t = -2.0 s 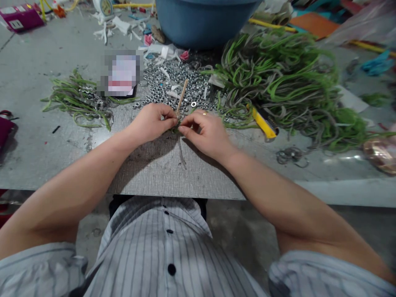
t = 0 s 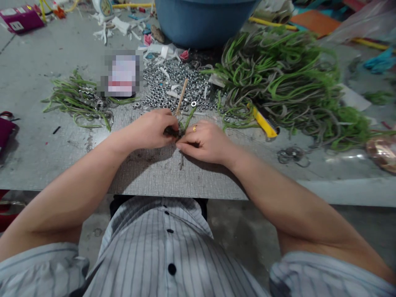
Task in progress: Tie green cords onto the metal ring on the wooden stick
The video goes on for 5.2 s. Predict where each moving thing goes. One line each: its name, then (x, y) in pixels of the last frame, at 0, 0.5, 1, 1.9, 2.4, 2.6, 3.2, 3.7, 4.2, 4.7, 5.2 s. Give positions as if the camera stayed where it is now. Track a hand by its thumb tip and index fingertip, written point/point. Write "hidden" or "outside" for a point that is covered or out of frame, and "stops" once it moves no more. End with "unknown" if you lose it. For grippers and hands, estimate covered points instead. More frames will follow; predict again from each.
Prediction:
grey cord: (181, 157) (175, 152) (180, 149) (180, 149) (180, 149) (180, 149) (180, 149) (180, 149) (184, 152) (197, 163) (193, 151)
left hand: (172, 137)/(175, 134) (173, 137)/(174, 128) (173, 137)/(173, 125) (171, 142)/(159, 117) (166, 121)/(167, 123) (164, 124)/(169, 125) (163, 129)/(167, 128) (162, 130)/(165, 130) (169, 133)/(167, 132) (164, 142)/(163, 146) (164, 128)/(168, 129)
right hand: (176, 146)/(178, 150) (172, 170)/(174, 173) (180, 135)/(176, 125) (179, 140)/(191, 116) (187, 125)/(180, 125) (186, 124)/(177, 127) (185, 128)/(180, 131) (190, 127)/(185, 131) (182, 134)/(183, 131) (190, 144)/(194, 146) (185, 130)/(180, 128)

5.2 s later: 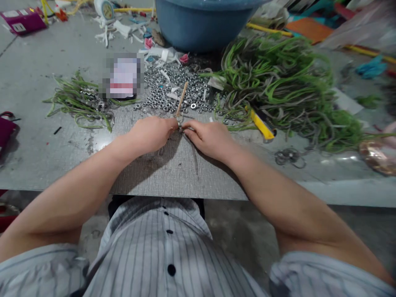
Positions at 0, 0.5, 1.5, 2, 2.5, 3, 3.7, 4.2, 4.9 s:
grey cord: (193, 151) (193, 151) (202, 164) (184, 147) stops
left hand: (165, 129)/(169, 130) (171, 132)/(168, 129) (167, 139)/(164, 143) (165, 127)/(170, 126) (161, 131)/(171, 130) (174, 135)/(166, 131) (162, 118)/(166, 119) (173, 125)/(179, 123) (168, 127)/(174, 131)
right hand: (186, 131)/(180, 129) (184, 134)/(182, 131) (188, 142)/(190, 145) (185, 131)/(179, 127) (188, 133)/(179, 130) (181, 134)/(185, 133) (188, 119)/(184, 110) (193, 118)/(185, 121) (182, 135)/(174, 127)

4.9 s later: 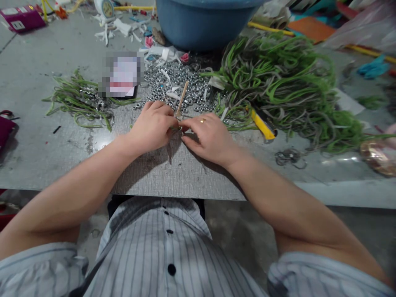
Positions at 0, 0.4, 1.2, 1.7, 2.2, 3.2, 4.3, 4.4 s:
green cord: (182, 130) (181, 131) (181, 130) (182, 130) (183, 132) (182, 131) (191, 127) (189, 127)
small metal nut: hidden hidden hidden hidden hidden hidden (161, 102) (151, 91)
left hand: (167, 127)/(174, 131) (168, 129)/(172, 133) (166, 126)/(172, 132) (168, 124)/(173, 129) (171, 134)/(173, 139) (169, 136)/(172, 140) (157, 105)/(165, 102) (147, 98)/(155, 95)
right hand: (182, 135)/(174, 127) (180, 138)/(173, 128) (185, 130)/(182, 135) (183, 135)/(185, 138) (183, 139)/(184, 140) (184, 139)/(183, 140) (214, 114)/(204, 116) (210, 117)/(204, 119)

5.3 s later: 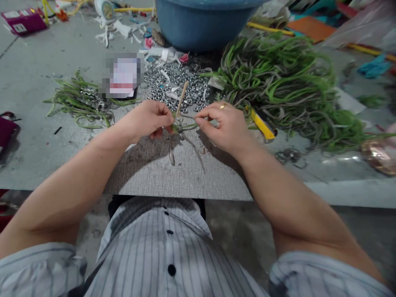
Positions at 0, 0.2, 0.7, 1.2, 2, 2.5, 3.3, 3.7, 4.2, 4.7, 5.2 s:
small metal nut: (173, 120) (176, 120) (182, 118) (184, 123) (185, 124) hidden hidden hidden hidden hidden hidden
left hand: (169, 121)/(168, 125) (174, 120)/(173, 122) (178, 117)/(175, 123) (176, 128)/(184, 128) (179, 127)/(181, 132) (176, 124)/(181, 130) (179, 124)/(183, 129) (173, 129)/(177, 133) (169, 133)/(172, 138) (171, 133)/(173, 136) (172, 135)/(174, 137)
right hand: (195, 119)/(193, 124) (181, 130)/(184, 132) (182, 128)/(182, 135) (183, 127)/(183, 135) (189, 128)/(184, 132) (190, 119)/(190, 131) (185, 123)/(190, 131) (183, 133)/(187, 134) (187, 136)/(183, 138) (183, 138)/(181, 139) (184, 137)/(185, 142)

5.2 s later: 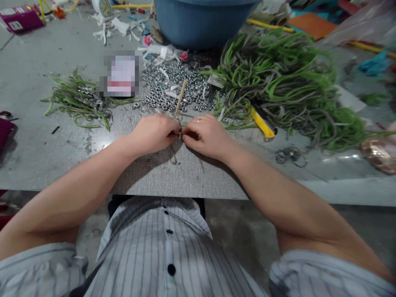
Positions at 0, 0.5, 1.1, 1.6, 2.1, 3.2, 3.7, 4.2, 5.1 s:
green cord: (181, 132) (184, 132) (193, 128) (187, 129) (182, 134) (180, 134) (186, 132) (187, 131) (193, 120)
left hand: (170, 134)/(173, 136) (175, 136)/(176, 133) (176, 136)/(177, 132) (174, 128)/(178, 125) (163, 127)/(172, 127) (167, 152)/(156, 148) (177, 137)/(179, 135) (173, 136)/(174, 132) (179, 130)/(179, 130)
right hand: (183, 136)/(184, 141) (186, 136)/(187, 139) (204, 132)/(209, 133) (198, 123)/(184, 124) (192, 130)/(174, 128) (191, 135)/(188, 140) (192, 134)/(189, 139) (193, 133)/(189, 137) (204, 114)/(203, 113)

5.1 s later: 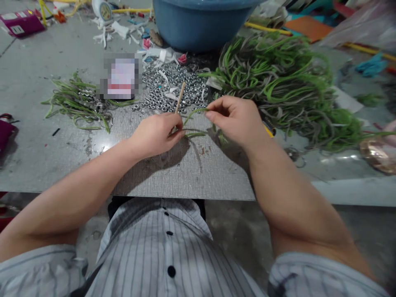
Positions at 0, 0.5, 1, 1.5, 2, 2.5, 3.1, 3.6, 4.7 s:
green cord: (192, 122) (189, 125) (188, 126) (181, 129) (180, 127) (182, 127) (183, 129) (186, 133) (185, 130)
left hand: (178, 132)/(178, 132) (190, 140)/(178, 141) (180, 129)/(177, 137) (173, 138)/(174, 135) (168, 138)/(168, 137) (166, 140)/(167, 142) (167, 136)/(173, 136) (185, 138)/(185, 128) (176, 125)/(182, 126)
right hand: (203, 115)/(201, 115) (186, 119)/(197, 116) (192, 126)/(180, 114) (183, 134)/(180, 138) (177, 140)/(172, 139) (178, 136)/(178, 139) (178, 129)/(181, 138) (197, 118)/(173, 112) (184, 128)/(176, 124)

